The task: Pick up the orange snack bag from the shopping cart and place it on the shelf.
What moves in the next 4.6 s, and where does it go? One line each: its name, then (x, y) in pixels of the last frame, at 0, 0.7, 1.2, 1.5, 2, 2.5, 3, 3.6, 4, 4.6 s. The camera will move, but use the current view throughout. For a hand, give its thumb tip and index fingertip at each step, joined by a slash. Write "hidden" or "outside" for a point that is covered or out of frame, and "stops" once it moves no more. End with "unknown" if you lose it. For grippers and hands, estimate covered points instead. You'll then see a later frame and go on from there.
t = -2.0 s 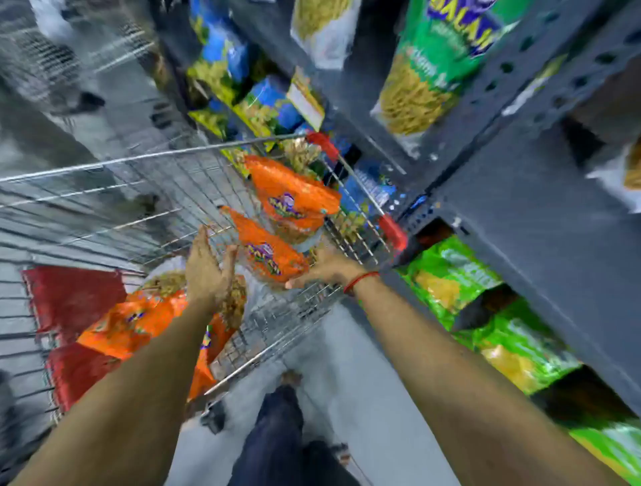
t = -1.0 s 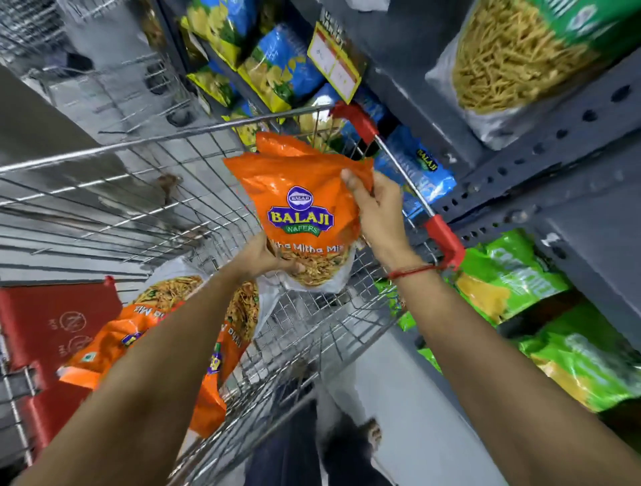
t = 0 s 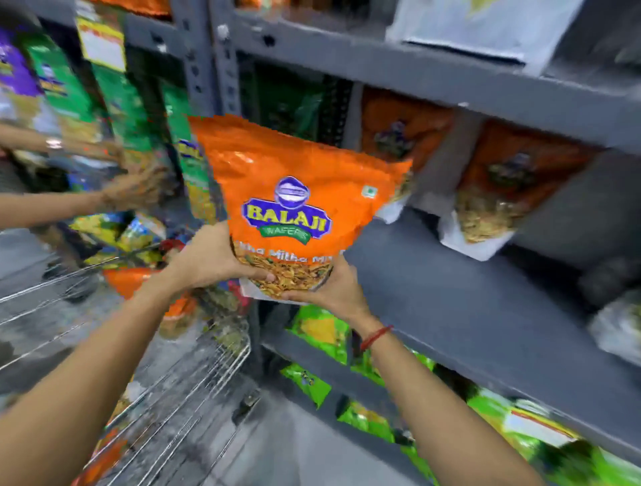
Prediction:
orange Balaji snack bag: (290, 210) (412, 192) (406, 189) stops
orange Balaji snack bag: (160, 299) (160, 299) (160, 299) (160, 299) (160, 299) (173, 303) (151, 284) (233, 231) (448, 229) (560, 232)
left hand: (276, 280)/(274, 240) (378, 253)/(370, 232) (364, 245)/(350, 226) (259, 268)/(256, 260) (136, 351)/(114, 336) (164, 337)/(153, 318) (138, 333)/(123, 327) (200, 301)/(187, 266) (398, 295)/(379, 258) (495, 279)/(472, 256)
right hand: (278, 295)/(306, 251) (391, 251)/(415, 228) (400, 247)/(443, 237) (281, 264)/(289, 252) (173, 327)/(206, 297) (176, 327)/(189, 311) (153, 315)/(172, 309) (232, 285)/(243, 284) (435, 285)/(440, 273) (540, 273)/(543, 257)

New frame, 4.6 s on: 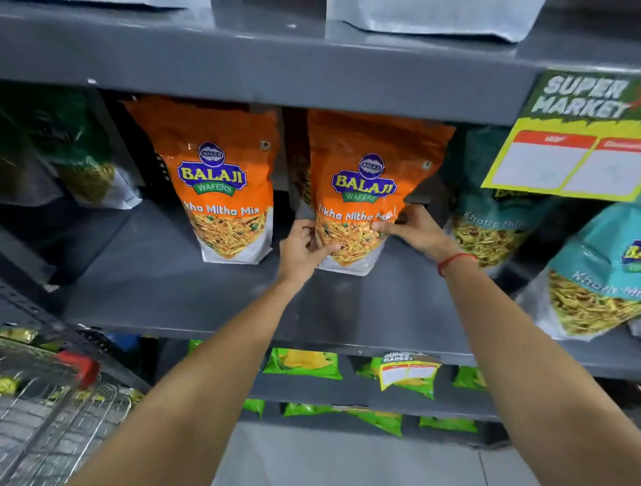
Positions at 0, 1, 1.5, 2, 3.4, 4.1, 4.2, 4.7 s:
orange Balaji snack bag: outside outside outside outside outside (242, 231) (247, 228) (251, 227)
left hand: (337, 248)/(314, 230) outside unknown
right hand: (372, 229)/(374, 210) outside unknown

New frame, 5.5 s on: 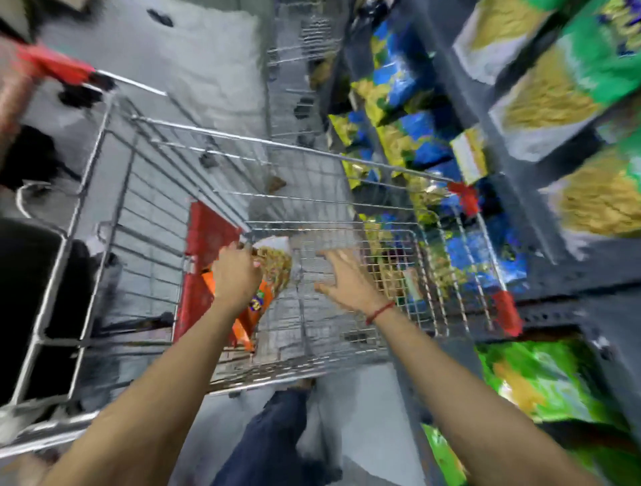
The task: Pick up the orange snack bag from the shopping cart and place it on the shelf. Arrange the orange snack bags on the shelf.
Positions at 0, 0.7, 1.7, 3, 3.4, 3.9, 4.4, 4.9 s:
orange Balaji snack bag: (255, 291) (257, 287) (410, 217) outside outside outside stops
left hand: (257, 270)/(250, 258) (230, 269)/(228, 259) (334, 185)/(313, 172) outside outside outside outside outside
right hand: (314, 284)/(319, 255) (278, 278)/(251, 247) (413, 287)/(421, 266) outside outside outside outside outside

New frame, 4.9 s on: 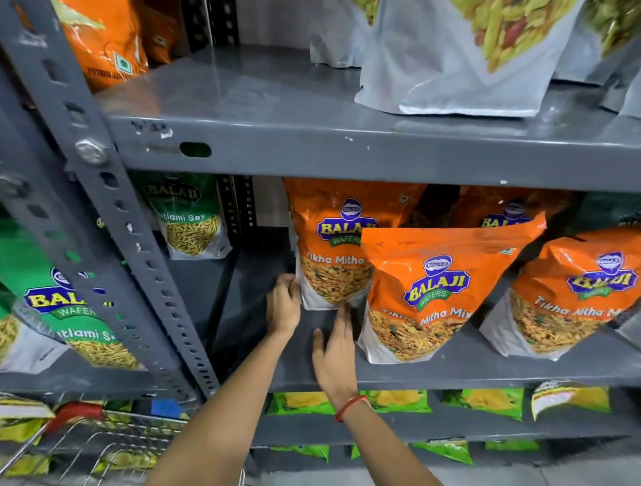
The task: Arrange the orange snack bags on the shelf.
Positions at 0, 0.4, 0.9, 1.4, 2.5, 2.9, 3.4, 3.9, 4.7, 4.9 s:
orange Balaji snack bag: (335, 238) (359, 195) stops
orange Balaji snack bag: (506, 207) (506, 207) (506, 207) (506, 207) (506, 207) (518, 244) (543, 244) outside stops
orange Balaji snack bag: (433, 291) (433, 291) (427, 284) (352, 289) stops
orange Balaji snack bag: (576, 293) (576, 293) (576, 293) (576, 293) (576, 293) (576, 293) (576, 293) (576, 293) (541, 288) (521, 289)
left hand: (294, 283)/(294, 281) (301, 302)/(301, 296) (390, 339)/(367, 305) (316, 337)/(316, 308) (452, 354)/(438, 339) (427, 285)/(419, 272) (414, 281)/(411, 284) (439, 304)/(434, 295) (534, 327)/(491, 306) (524, 335)/(484, 317)
right hand: (319, 330)/(341, 302) (325, 354)/(335, 327) (401, 350)/(429, 314) (344, 363)/(374, 328) (423, 342)/(426, 321) (439, 318)/(463, 297) (456, 321)/(466, 297) (472, 346)/(469, 324) (547, 337)/(545, 313) (522, 347)/(521, 318)

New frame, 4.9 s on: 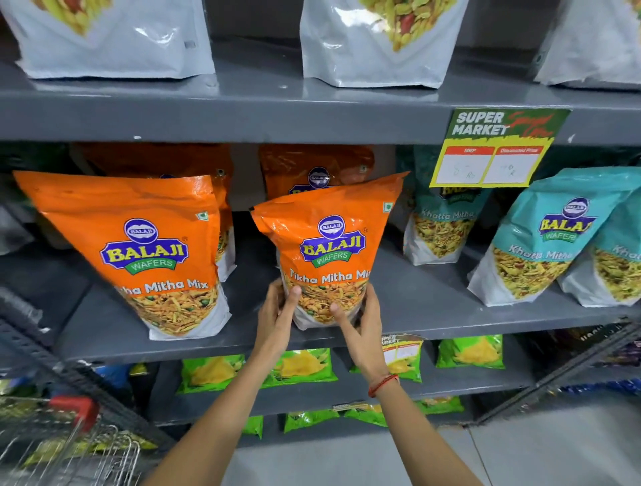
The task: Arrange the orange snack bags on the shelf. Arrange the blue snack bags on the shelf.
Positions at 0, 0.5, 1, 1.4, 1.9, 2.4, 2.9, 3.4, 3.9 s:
orange Balaji snack bag: (330, 251) (322, 252) (317, 248) (311, 247) (311, 247) (311, 247) (311, 247) hidden hidden
teal Balaji snack bag: (546, 238) (546, 238) (546, 238) (546, 238) (533, 234) (488, 237) stops
teal Balaji snack bag: (613, 251) (613, 251) (613, 251) (613, 251) (613, 251) (613, 251) (613, 251) outside outside
left hand: (303, 289)/(300, 278) (275, 214)/(279, 219) (279, 231)/(259, 216) (456, 296)/(450, 274) (506, 280)/(473, 256) (461, 287)/(437, 267) (585, 316)/(575, 301) (614, 286)/(577, 251) (591, 292)/(555, 265)
right hand: (331, 303)/(353, 279) (321, 317)/(340, 276) (341, 312)/(371, 273) (522, 285)/(551, 283) (547, 256)/(546, 256) (507, 262)/(506, 260) (638, 280)/outside outside (626, 274)/(620, 273)

